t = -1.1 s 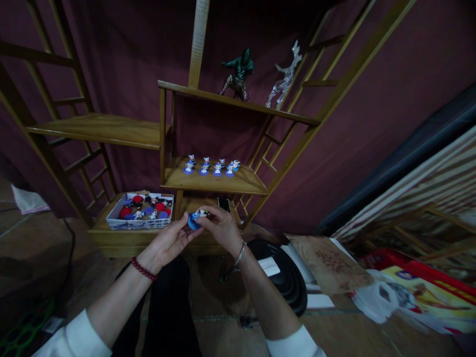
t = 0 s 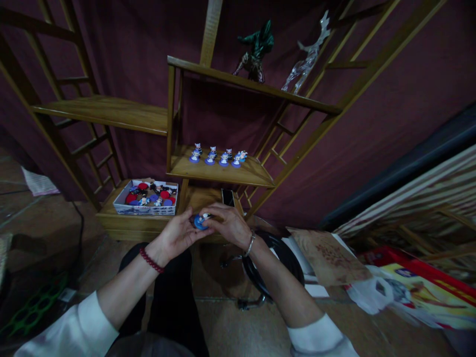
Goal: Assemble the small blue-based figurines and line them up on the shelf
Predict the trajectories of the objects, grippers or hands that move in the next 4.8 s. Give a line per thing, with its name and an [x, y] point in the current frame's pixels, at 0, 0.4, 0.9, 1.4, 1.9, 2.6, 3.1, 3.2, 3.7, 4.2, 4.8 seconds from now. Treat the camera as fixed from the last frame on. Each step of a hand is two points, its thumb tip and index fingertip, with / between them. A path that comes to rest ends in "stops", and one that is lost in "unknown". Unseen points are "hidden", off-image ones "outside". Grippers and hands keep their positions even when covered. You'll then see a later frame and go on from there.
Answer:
white figurine on light blue base: [201, 220] [201, 219] [207, 213] [207, 211] [208, 209] [211, 208] [210, 208] [209, 209] [207, 235] [217, 241] [246, 206]
left hand: [195, 210]/[202, 213] [194, 210]/[201, 212] [198, 209]/[206, 210] [199, 213]/[205, 210] [201, 212]/[205, 211] [204, 209]/[211, 208] [203, 211]/[210, 209] [203, 211]/[210, 209] [203, 228]/[205, 230] [214, 233]/[217, 234] [243, 196]/[249, 200]
right hand: [203, 222]/[197, 216] [201, 220]/[200, 213] [210, 213]/[210, 206] [212, 209]/[212, 201] [211, 209]/[211, 202] [213, 209]/[213, 201] [211, 208]/[211, 200] [211, 209]/[211, 201] [207, 235]/[205, 231] [218, 240]/[216, 241] [247, 207]/[243, 201]

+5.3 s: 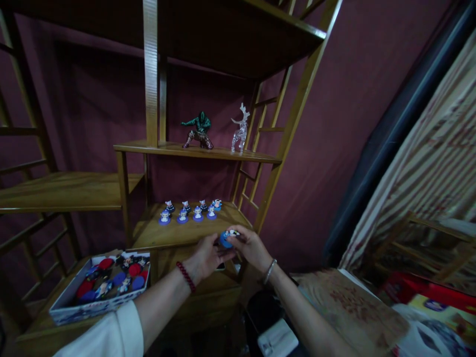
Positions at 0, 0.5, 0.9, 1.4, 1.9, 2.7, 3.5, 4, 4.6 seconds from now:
white figurine on light blue base: [227, 238] [228, 209] [225, 210] stops
left hand: [220, 235]/[227, 236] [207, 229]/[209, 229] [203, 235]/[210, 229] [205, 243]/[212, 231] stops
right hand: [229, 238]/[227, 234] [226, 211]/[226, 208] [225, 212]/[224, 209] [225, 214]/[223, 207] [227, 214]/[224, 208] [222, 204]/[219, 197] [219, 211]/[217, 207] unknown

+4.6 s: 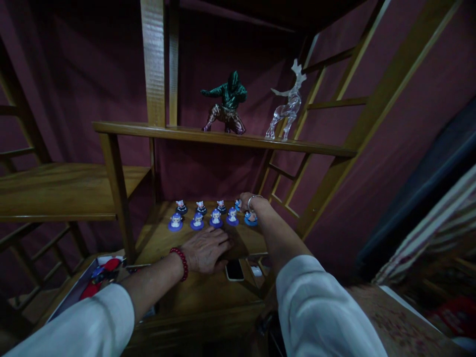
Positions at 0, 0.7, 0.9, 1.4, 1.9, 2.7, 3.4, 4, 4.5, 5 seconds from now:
right hand: [243, 213]/[236, 204] [231, 208]/[227, 201] [226, 206]/[221, 197] [223, 211]/[217, 206] [225, 210]/[219, 206] [224, 210]/[218, 204] [231, 221]/[233, 202] stops

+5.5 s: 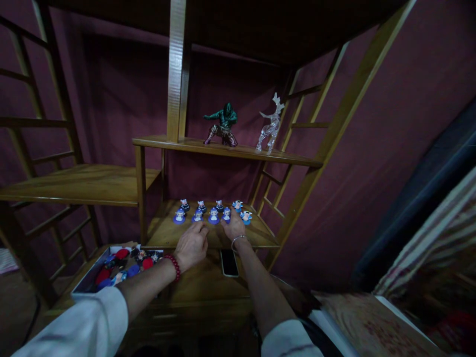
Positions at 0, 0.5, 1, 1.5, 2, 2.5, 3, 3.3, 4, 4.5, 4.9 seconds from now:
left hand: [204, 239]/[212, 232] [200, 232]/[203, 221] stops
right hand: [224, 220]/[230, 207] [224, 220]/[231, 207] [224, 220]/[230, 207] [224, 220]/[232, 206] [219, 219]/[220, 206] [215, 221]/[217, 204] [213, 220]/[217, 204] stops

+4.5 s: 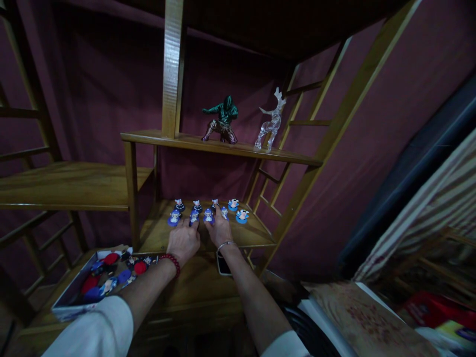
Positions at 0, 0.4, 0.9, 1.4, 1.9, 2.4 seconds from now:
right hand: [208, 222]/[216, 204] [208, 222]/[216, 204] [205, 202]/[201, 193] [199, 209]/[193, 202] stops

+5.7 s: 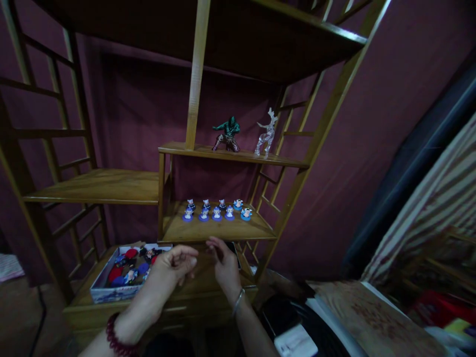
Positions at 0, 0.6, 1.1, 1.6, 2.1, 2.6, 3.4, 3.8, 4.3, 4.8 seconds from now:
left hand: [199, 257]/[198, 255] [189, 222]/[185, 213] [192, 217]/[186, 209] stops
right hand: [212, 246]/[209, 239] [214, 222]/[211, 219] [213, 223]/[210, 221] [209, 222]/[210, 218] [204, 220]/[208, 219] [202, 218]/[207, 220] [201, 218]/[206, 218] [217, 219]/[223, 215] [215, 218]/[221, 220] [215, 218]/[221, 219]

